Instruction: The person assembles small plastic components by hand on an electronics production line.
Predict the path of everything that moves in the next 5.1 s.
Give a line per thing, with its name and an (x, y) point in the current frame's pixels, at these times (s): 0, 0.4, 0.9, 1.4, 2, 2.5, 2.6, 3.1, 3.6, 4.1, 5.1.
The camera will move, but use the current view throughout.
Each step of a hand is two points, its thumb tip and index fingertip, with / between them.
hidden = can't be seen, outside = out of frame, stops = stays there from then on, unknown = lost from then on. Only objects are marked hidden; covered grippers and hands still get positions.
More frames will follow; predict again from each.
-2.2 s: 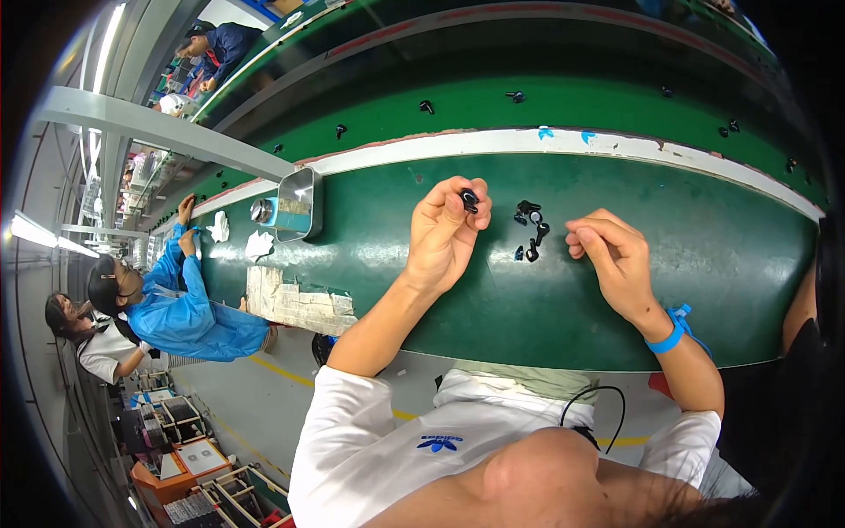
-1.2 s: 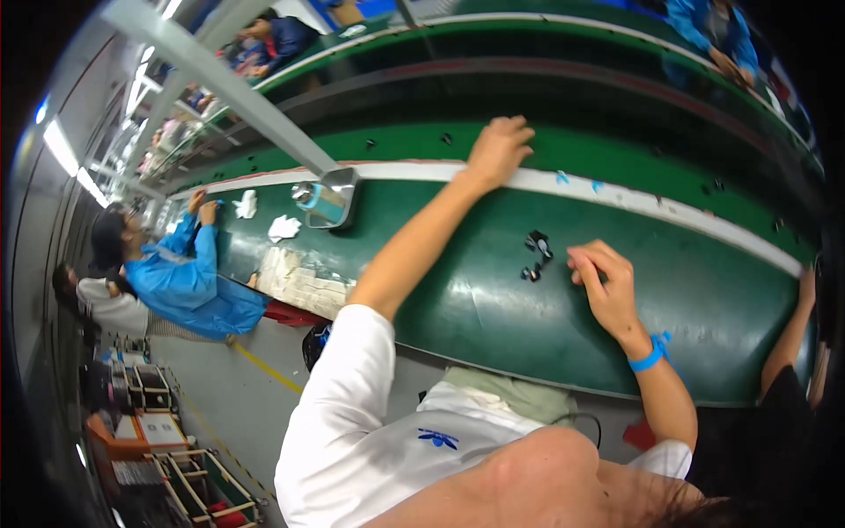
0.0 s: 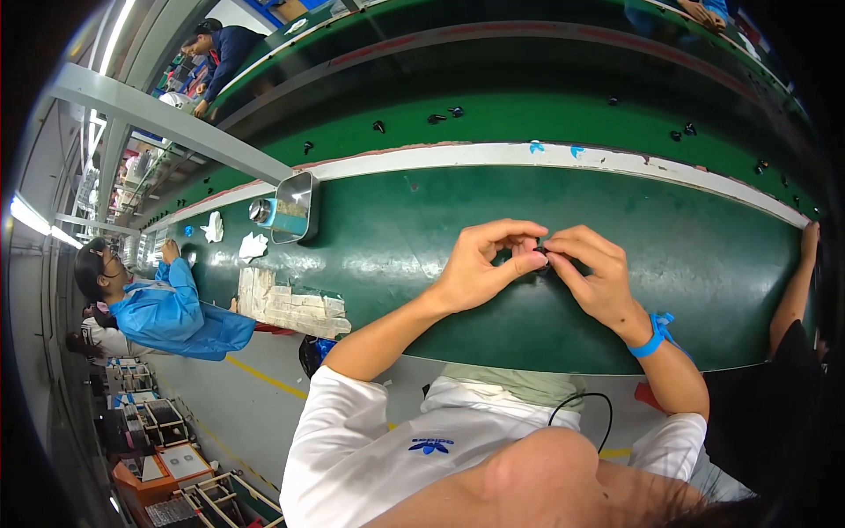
small black earbud: (540, 248) (540, 250) (527, 234) (532, 244) (526, 245) (533, 251) (534, 252) (540, 248) (555, 253) (544, 263) (540, 271)
left hand: (537, 262)/(544, 233) (526, 249)/(542, 231) (521, 244)/(525, 219) (522, 252)/(529, 234) (514, 240)/(524, 224) (522, 248)/(528, 231) (524, 249)/(529, 233) (530, 256)/(530, 241) (542, 265)/(545, 253) (533, 273)/(534, 255) (532, 279)/(532, 266)
right hand: (553, 254)/(551, 243) (550, 259)/(543, 245) (553, 259)/(551, 234) (551, 263)/(541, 242) (558, 242)/(538, 234) (556, 241)/(536, 242) (554, 248)/(538, 245) (549, 258)/(546, 245) (561, 263)/(560, 248) (554, 269)/(550, 254) (550, 279)/(550, 267)

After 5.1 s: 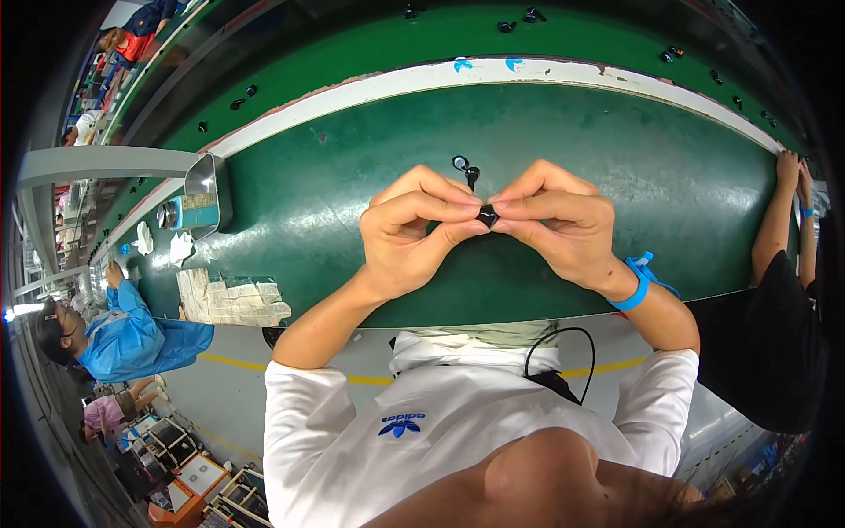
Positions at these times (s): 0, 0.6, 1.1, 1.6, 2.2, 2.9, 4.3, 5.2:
small black earbud: (487, 215) (486, 222) (435, 138) (360, 92) (302, 65) stops
small black earbud: hidden hidden hidden hidden (472, 182) (479, 186) (486, 198) (489, 213)
left hand: (478, 229)/(475, 214) (479, 231)/(474, 220) (429, 150)/(430, 124) (364, 23)/(348, 13) (453, 182)/(467, 165) (465, 196)/(464, 167) (475, 209)/(475, 185) (483, 224)/(479, 212)
right hand: (501, 226)/(498, 212) (499, 226)/(500, 218) (494, 187)/(481, 176) (493, 170)/(482, 161) (488, 167)/(462, 157) (495, 207)/(492, 184) (502, 212)/(497, 188) (495, 223)/(498, 210)

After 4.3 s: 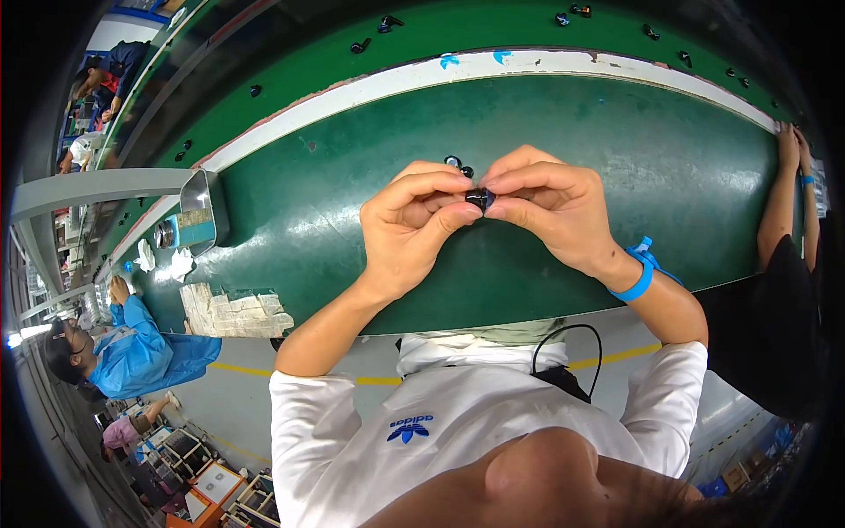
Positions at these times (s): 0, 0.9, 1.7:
left hand: (469, 211)/(467, 187) (478, 226)/(472, 214) (353, 35)/(361, 26)
right hand: (497, 212)/(490, 188) (490, 225)/(492, 212) (513, 167)/(500, 161)

